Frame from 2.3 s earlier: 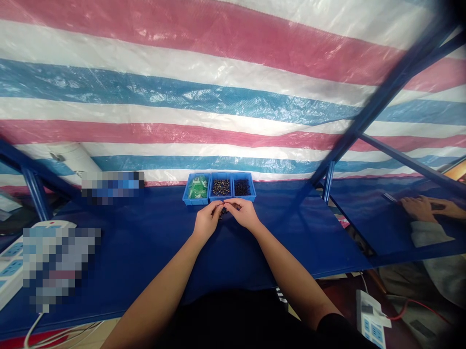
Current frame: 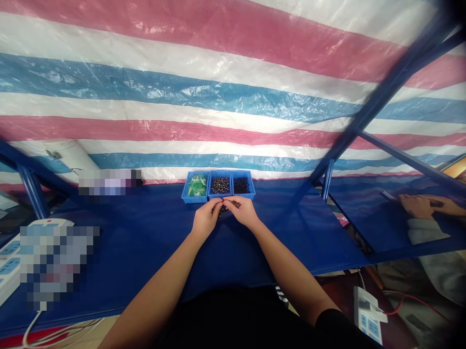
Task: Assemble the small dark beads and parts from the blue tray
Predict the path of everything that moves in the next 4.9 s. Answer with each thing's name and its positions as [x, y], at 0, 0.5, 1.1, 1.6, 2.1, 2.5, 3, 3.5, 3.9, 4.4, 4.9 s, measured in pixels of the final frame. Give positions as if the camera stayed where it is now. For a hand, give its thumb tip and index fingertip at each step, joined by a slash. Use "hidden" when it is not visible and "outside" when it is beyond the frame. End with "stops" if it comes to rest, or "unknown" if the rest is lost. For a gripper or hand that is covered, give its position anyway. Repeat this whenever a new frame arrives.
small dark bead part: [222, 200] [222, 200] [222, 200] [222, 200] [223, 200] [223, 200] [222, 200] [238, 190] hidden hidden hidden
right hand: [225, 203]/[223, 200] [225, 203]/[223, 200] [226, 203]/[224, 199] [226, 203]/[224, 199] [226, 203]/[224, 199] [226, 203]/[223, 199] [225, 204]/[223, 199] [238, 196]/[237, 191] [226, 209]/[224, 206] [226, 208]/[223, 206] [229, 205]/[226, 206]

